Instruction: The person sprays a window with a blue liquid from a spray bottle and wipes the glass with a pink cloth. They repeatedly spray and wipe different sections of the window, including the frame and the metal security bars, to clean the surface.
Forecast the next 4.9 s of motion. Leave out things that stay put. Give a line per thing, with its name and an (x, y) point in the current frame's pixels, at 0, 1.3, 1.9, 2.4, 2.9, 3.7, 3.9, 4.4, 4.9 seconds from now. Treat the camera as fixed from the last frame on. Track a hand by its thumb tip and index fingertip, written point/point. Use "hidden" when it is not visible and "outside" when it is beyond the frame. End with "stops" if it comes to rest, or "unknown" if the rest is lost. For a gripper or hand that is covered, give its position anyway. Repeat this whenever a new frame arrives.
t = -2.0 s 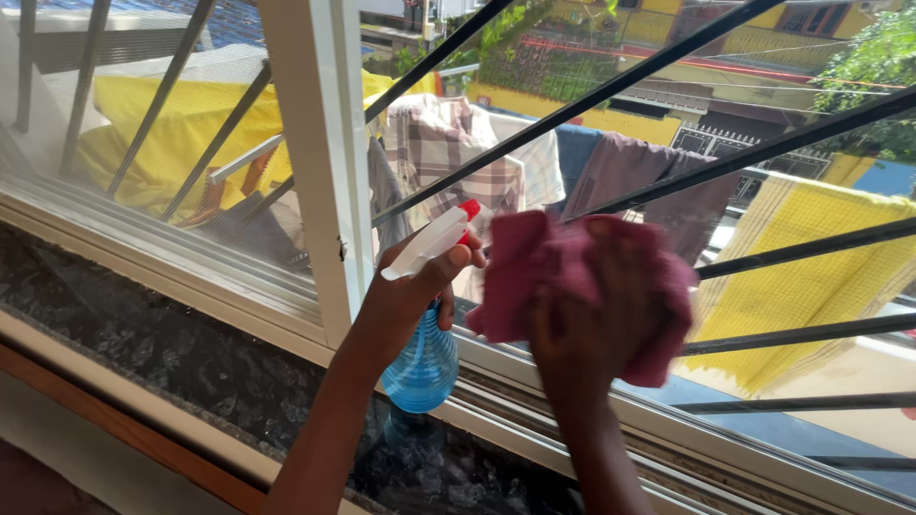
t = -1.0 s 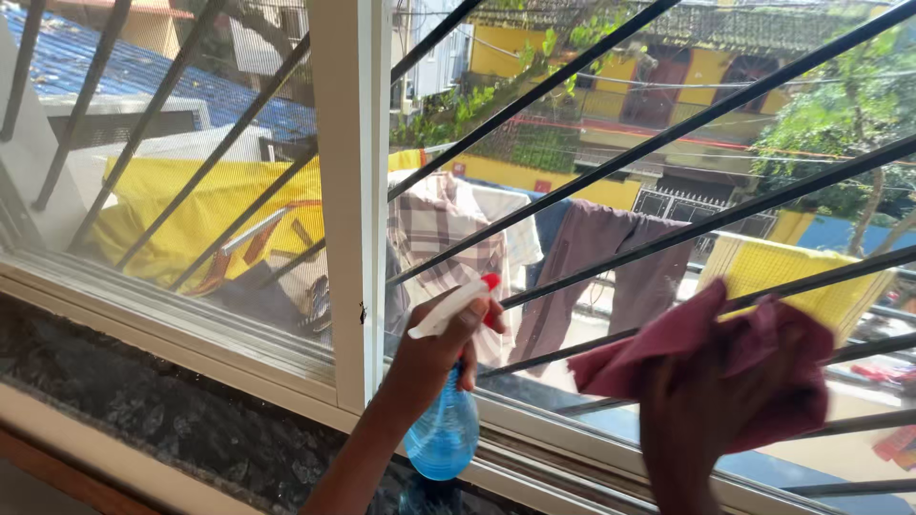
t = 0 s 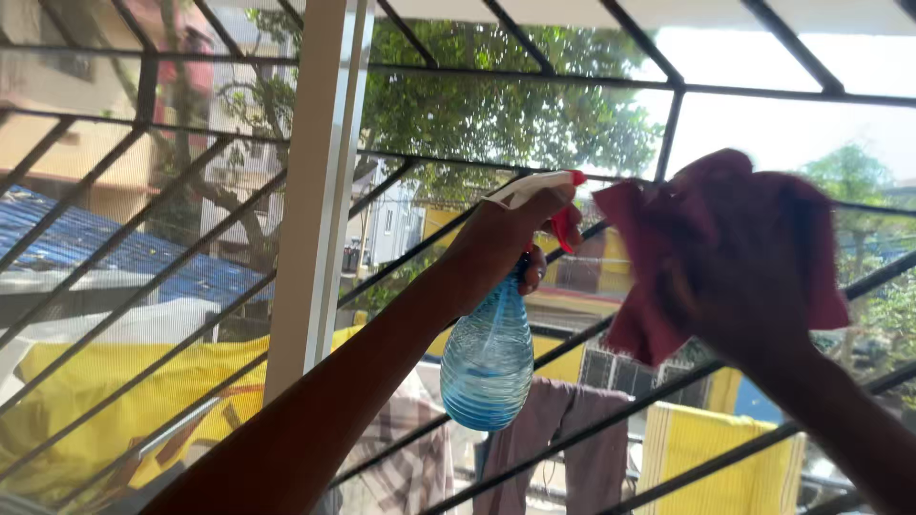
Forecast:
blue spray bottle: (494, 318) (440, 354) (465, 354) (450, 368) (420, 412) outside outside outside outside
pink cloth: (720, 252) (690, 201) (755, 236) (676, 243) (575, 331) (524, 462) outside (590, 488) outside
left hand: (561, 193)/(567, 226) (447, 203)/(475, 252) (474, 207)/(503, 255) (456, 220)/(488, 264) (434, 270)/(462, 281) (410, 425)/(426, 446) (402, 464)/(418, 480) (411, 480)/(426, 501) (412, 488)/(428, 505)
right hand: (660, 267)/(658, 206) (621, 219)/(638, 155) (583, 257)/(596, 199) (624, 245)/(631, 189) (527, 361)/(529, 290) (476, 478)/(486, 429) outside/(464, 482) (541, 489)/(574, 447) outside/(482, 490)

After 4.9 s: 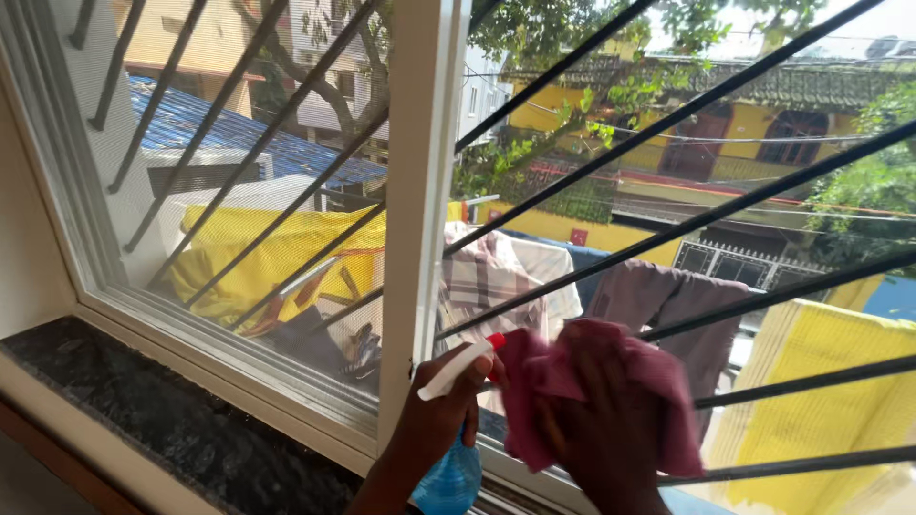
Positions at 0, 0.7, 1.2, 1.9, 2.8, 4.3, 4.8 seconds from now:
blue spray bottle: (455, 451) (452, 461) (451, 449) (451, 453) (459, 445) (469, 444) (474, 442)
pink cloth: (598, 398) (632, 375) (583, 398) (640, 394) (661, 398) (670, 409) (645, 411)
left hand: (481, 357)/(498, 374) (489, 366)/(506, 356) (484, 356)/(496, 352) (488, 356)/(503, 365) (490, 358)/(510, 354) (494, 355)/(512, 366) (496, 352)/(514, 353)
right hand: (544, 409)/(554, 368) (582, 367)/(615, 339) (531, 411)/(538, 377) (593, 388)/(625, 357) (619, 389)/(656, 363) (628, 401)/(652, 383) (601, 404)/(611, 385)

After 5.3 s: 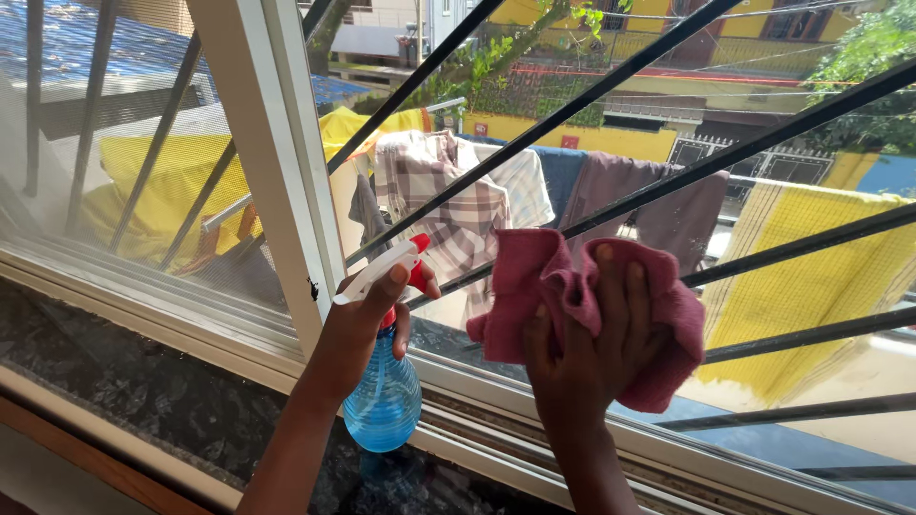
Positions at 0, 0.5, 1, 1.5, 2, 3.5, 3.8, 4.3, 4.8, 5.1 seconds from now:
pink cloth: (590, 315) (576, 313) (578, 317) (584, 314) (584, 318) (578, 313) (518, 328) (517, 328) (512, 329) (563, 316)
left hand: (393, 265)/(428, 260) (396, 267)/(429, 263) (396, 269)/(432, 264) (390, 267)/(426, 257) (386, 271)/(424, 265) (390, 269)/(427, 279) (398, 268)/(428, 254) (393, 265)/(429, 273) (386, 265)/(424, 277) (380, 273)/(420, 284)
right hand: (548, 305)/(558, 281) (534, 306)/(540, 284) (540, 315)/(545, 290) (543, 305)/(552, 284) (540, 308)/(550, 292) (538, 312)/(545, 307) (473, 345)/(471, 313) (473, 344)/(474, 316) (464, 349)/(465, 343) (527, 312)/(531, 290)

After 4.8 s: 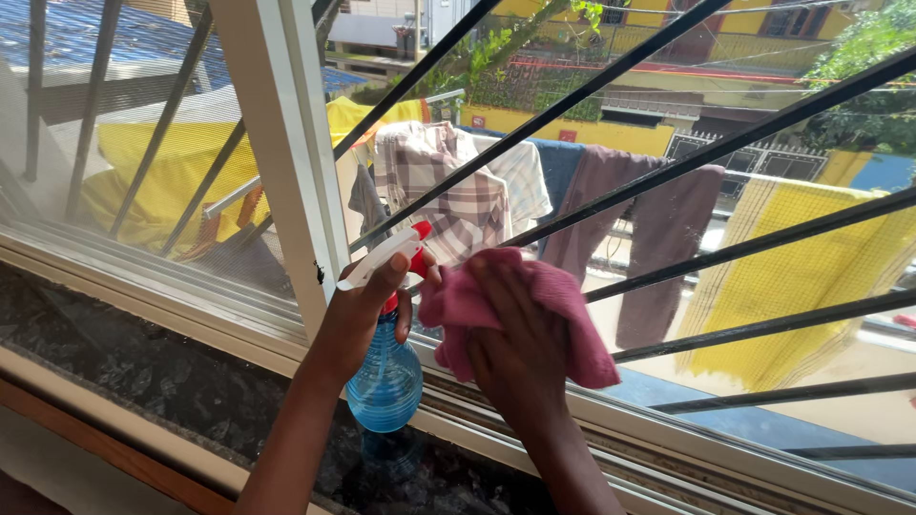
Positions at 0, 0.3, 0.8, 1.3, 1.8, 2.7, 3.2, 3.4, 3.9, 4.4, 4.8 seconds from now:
pink cloth: (517, 318) (568, 304) (581, 303) (614, 298) (563, 302) (525, 304) (514, 309) (566, 298) (580, 301) (567, 301) (552, 302)
right hand: (469, 336)/(471, 331) (532, 300)/(537, 279) (546, 297)/(550, 272) (579, 293)/(600, 268) (527, 301)/(529, 278) (485, 323)/(488, 310) (476, 325)/(475, 311) (529, 300)/(534, 274) (542, 299)/(552, 273) (530, 302)/(532, 277) (514, 303)/(515, 280)

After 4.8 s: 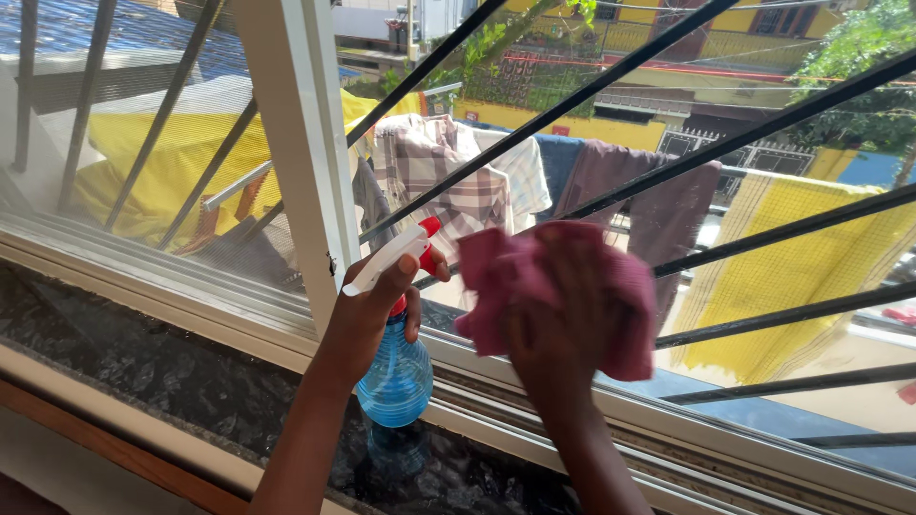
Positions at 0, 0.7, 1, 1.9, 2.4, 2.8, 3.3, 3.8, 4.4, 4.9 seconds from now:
pink cloth: (557, 298) (579, 298) (522, 303) (522, 314) (522, 317) (568, 308) (576, 299) (568, 301) (571, 307) (586, 295)
right hand: (519, 299)/(520, 276) (541, 294)/(549, 272) (480, 316)/(475, 291) (480, 328)/(479, 288) (473, 327)/(473, 295) (529, 303)/(535, 274) (541, 294)/(537, 270) (533, 293)/(535, 276) (533, 298)/(536, 282) (546, 288)/(551, 268)

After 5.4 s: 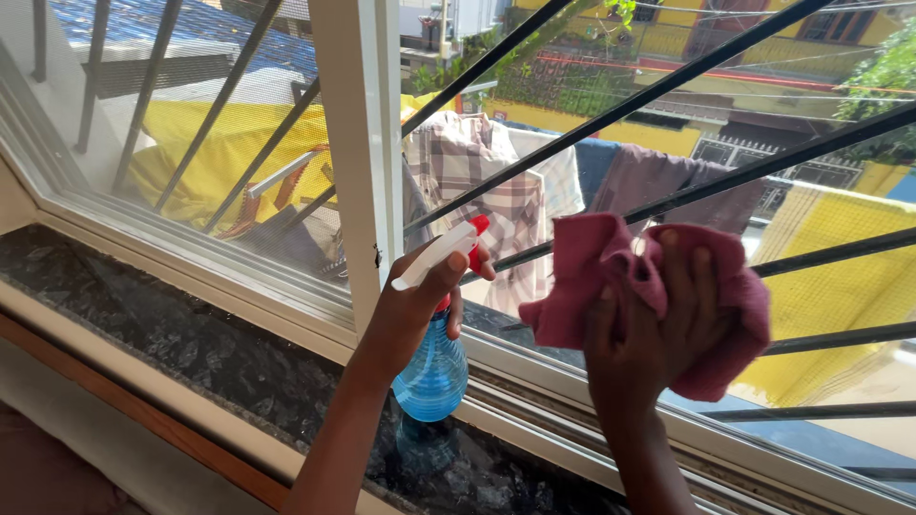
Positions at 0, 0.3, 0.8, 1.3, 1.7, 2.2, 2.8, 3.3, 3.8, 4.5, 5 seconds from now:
pink cloth: (648, 300) (577, 305) (586, 300) (564, 313) (559, 323) (561, 319) (560, 313) (553, 318) (567, 309) (612, 304) (597, 304)
right hand: (605, 287)/(615, 269) (533, 310)/(534, 281) (545, 312)/(547, 296) (519, 327)/(522, 312) (523, 322)/(516, 306) (527, 334)/(515, 307) (520, 329)/(511, 307) (512, 338)/(504, 312) (526, 328)/(522, 302) (574, 303)/(574, 275) (558, 302)/(556, 279)

